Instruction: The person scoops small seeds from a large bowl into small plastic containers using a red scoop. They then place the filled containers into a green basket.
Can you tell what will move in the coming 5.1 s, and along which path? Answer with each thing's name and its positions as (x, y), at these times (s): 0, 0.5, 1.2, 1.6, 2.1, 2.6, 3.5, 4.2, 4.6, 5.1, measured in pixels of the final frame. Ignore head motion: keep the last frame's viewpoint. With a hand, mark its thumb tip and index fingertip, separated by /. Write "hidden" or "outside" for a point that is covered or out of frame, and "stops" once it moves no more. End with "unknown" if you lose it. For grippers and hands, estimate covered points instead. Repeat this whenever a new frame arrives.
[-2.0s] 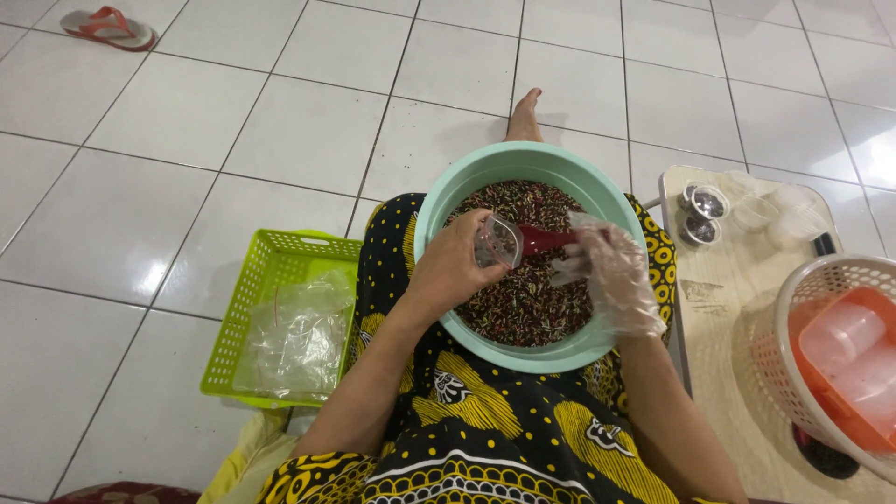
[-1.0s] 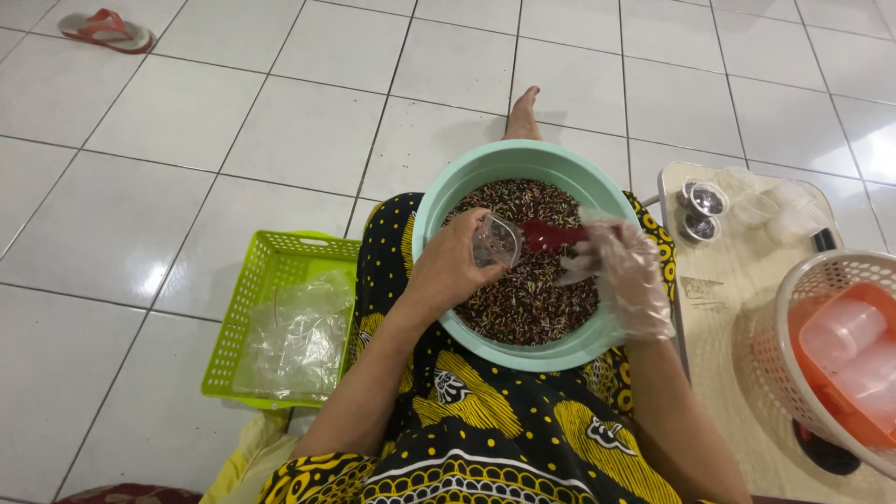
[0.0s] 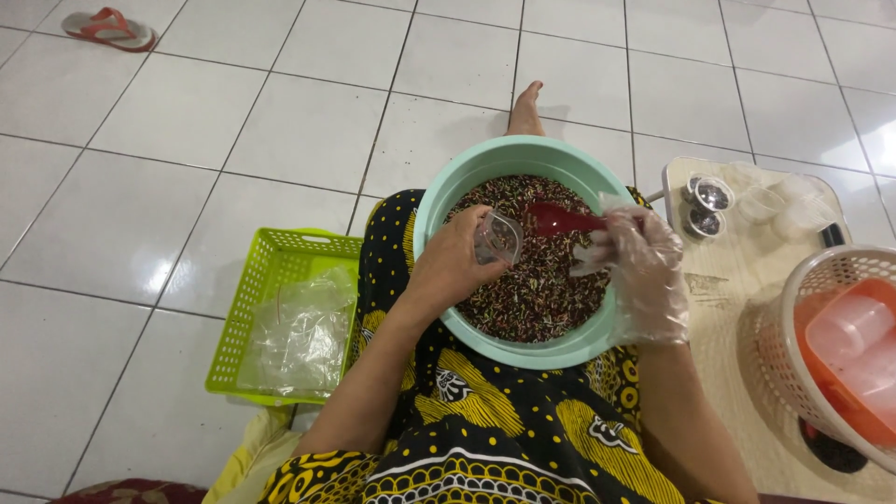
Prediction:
red plastic scoop: (561, 220) (542, 240) (539, 216) (538, 244) (537, 214) (538, 241) (539, 245) (542, 230) (554, 226) (550, 221)
right hand: (608, 218)/(600, 215) (563, 234)/(558, 236) (592, 229)/(586, 226) (564, 235)/(556, 237) (593, 228)/(584, 223) (572, 238)/(563, 237) (561, 235)/(558, 239) (573, 232)/(566, 229) (605, 222)/(596, 221) (585, 230)/(576, 225)

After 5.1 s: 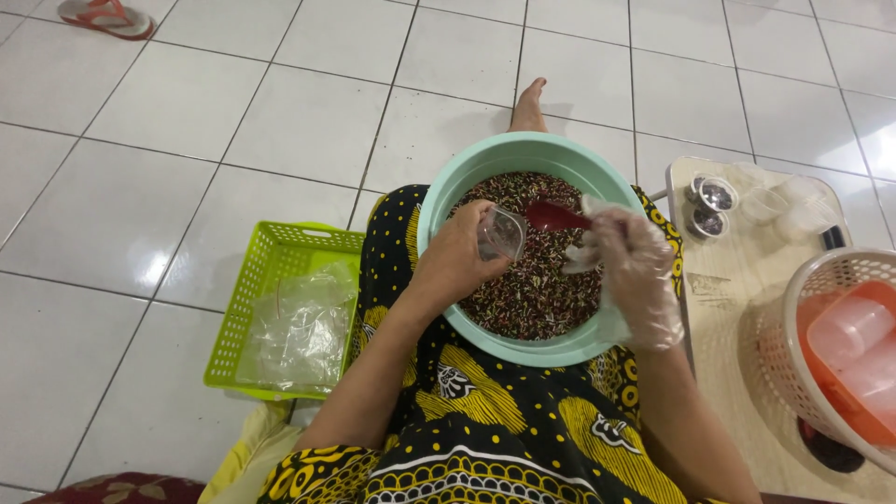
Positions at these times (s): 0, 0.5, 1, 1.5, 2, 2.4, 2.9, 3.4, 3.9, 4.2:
red plastic scoop: (554, 217) (566, 217) (547, 223) (569, 204) (540, 246) (569, 207) (541, 252) (552, 210) (551, 250) (565, 216)
right hand: (590, 226)/(581, 221) (620, 220)/(612, 218) (573, 226)/(566, 223) (618, 218)/(611, 213) (554, 242)/(557, 246) (621, 215)/(614, 211) (571, 242)/(562, 240) (605, 227)/(599, 221) (591, 238)/(581, 240) (622, 219)/(616, 217)

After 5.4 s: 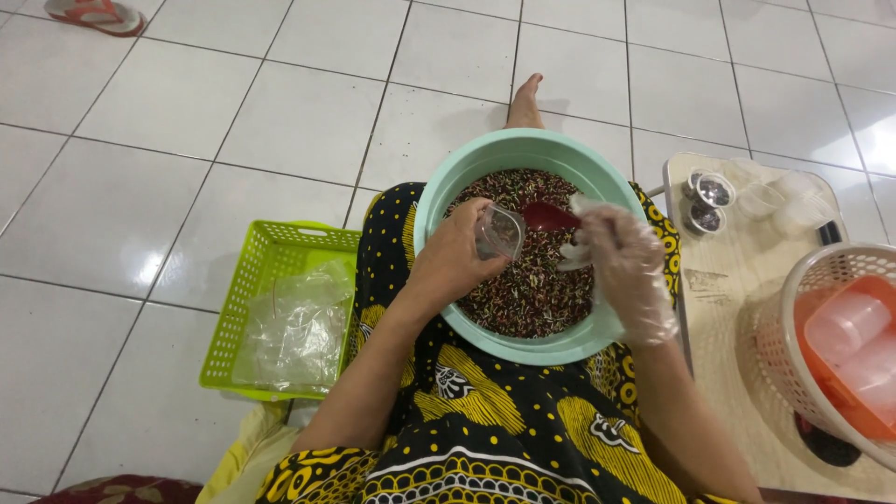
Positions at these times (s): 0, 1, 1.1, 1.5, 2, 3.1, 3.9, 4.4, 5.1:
red plastic scoop: (550, 217) (538, 242) (538, 245) (556, 208) (540, 244) (559, 221) (548, 234) (555, 211) (545, 216)
right hand: (581, 223)/(572, 220) (563, 232)/(554, 232) (561, 235)/(554, 237) (613, 217)/(603, 212) (558, 234)/(553, 236) (607, 216)/(596, 216) (590, 224)/(579, 220) (605, 224)/(595, 219) (603, 226)/(597, 222)

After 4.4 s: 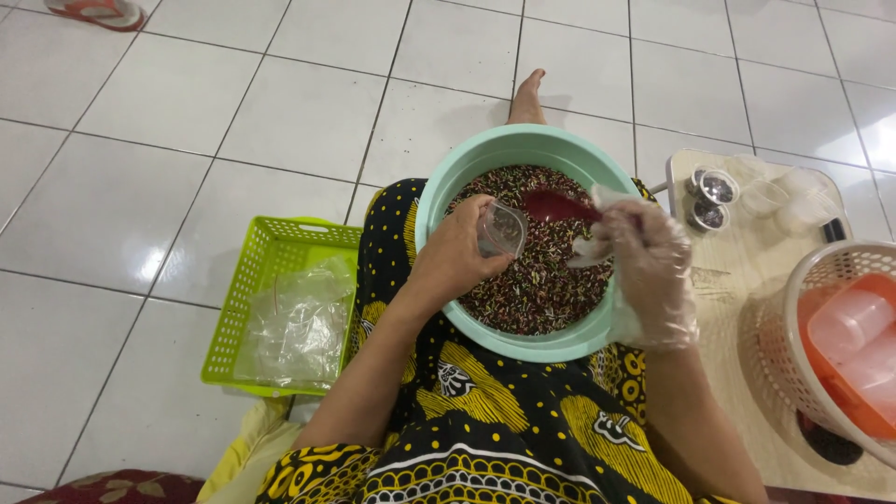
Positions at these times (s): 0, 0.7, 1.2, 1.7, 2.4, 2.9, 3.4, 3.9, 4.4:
red plastic scoop: (557, 206) (547, 211) (545, 240) (551, 206) (545, 235) (552, 206) (545, 237) (553, 207) (553, 228)
right hand: (607, 219)/(597, 214) (606, 220)/(599, 217) (573, 230)/(565, 232) (614, 225)/(605, 221) (580, 219)/(572, 221) (610, 215)/(598, 214) (585, 222)/(574, 220) (598, 222)/(591, 219) (600, 220)/(590, 220)

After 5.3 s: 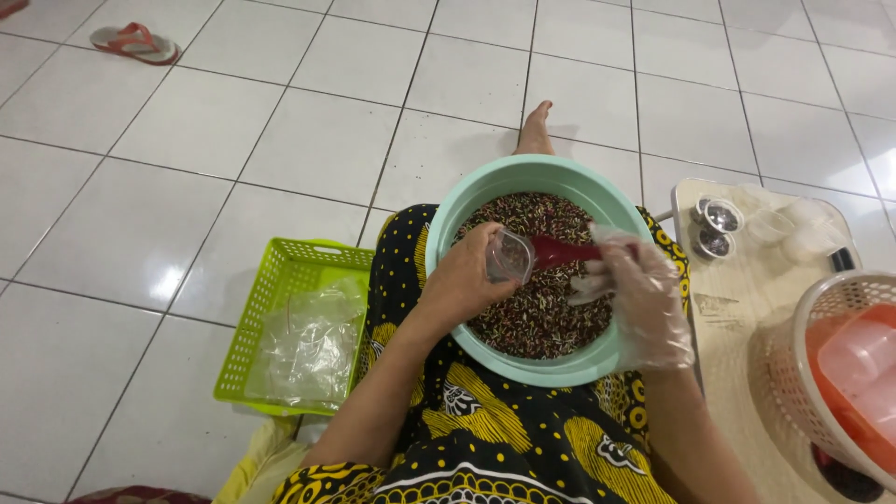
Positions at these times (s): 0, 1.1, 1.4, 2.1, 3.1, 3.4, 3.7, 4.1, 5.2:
red plastic scoop: (557, 252) (557, 239) (559, 249) (555, 237) (570, 225) (543, 235) (560, 236) (565, 241) (562, 225)
right hand: (606, 248)/(592, 246) (610, 247)/(600, 242) (592, 251)/(581, 244) (610, 253)/(601, 248) (610, 236)/(602, 235) (569, 240)/(561, 237) (583, 247)/(578, 239) (583, 244)/(583, 237) (584, 216)/(581, 218)

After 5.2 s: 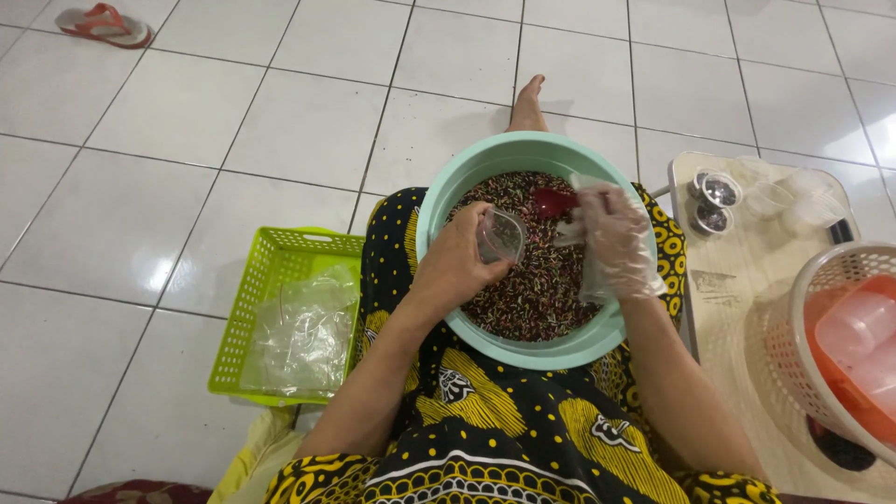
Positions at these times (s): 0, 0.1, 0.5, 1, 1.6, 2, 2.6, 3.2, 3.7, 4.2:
left hand: (515, 266)/(492, 212) (516, 265)/(492, 211) (513, 264)/(492, 210) (515, 258)/(492, 202) (512, 254)/(492, 201) stops
right hand: (578, 192)/(575, 194) (597, 191)/(592, 192) (598, 207)/(588, 203) (576, 214)/(572, 214) (603, 203)/(596, 204) (572, 213)/(565, 213) (598, 207)/(583, 206) (602, 204)/(596, 205) (587, 213)/(576, 210) (611, 208)/(600, 206)

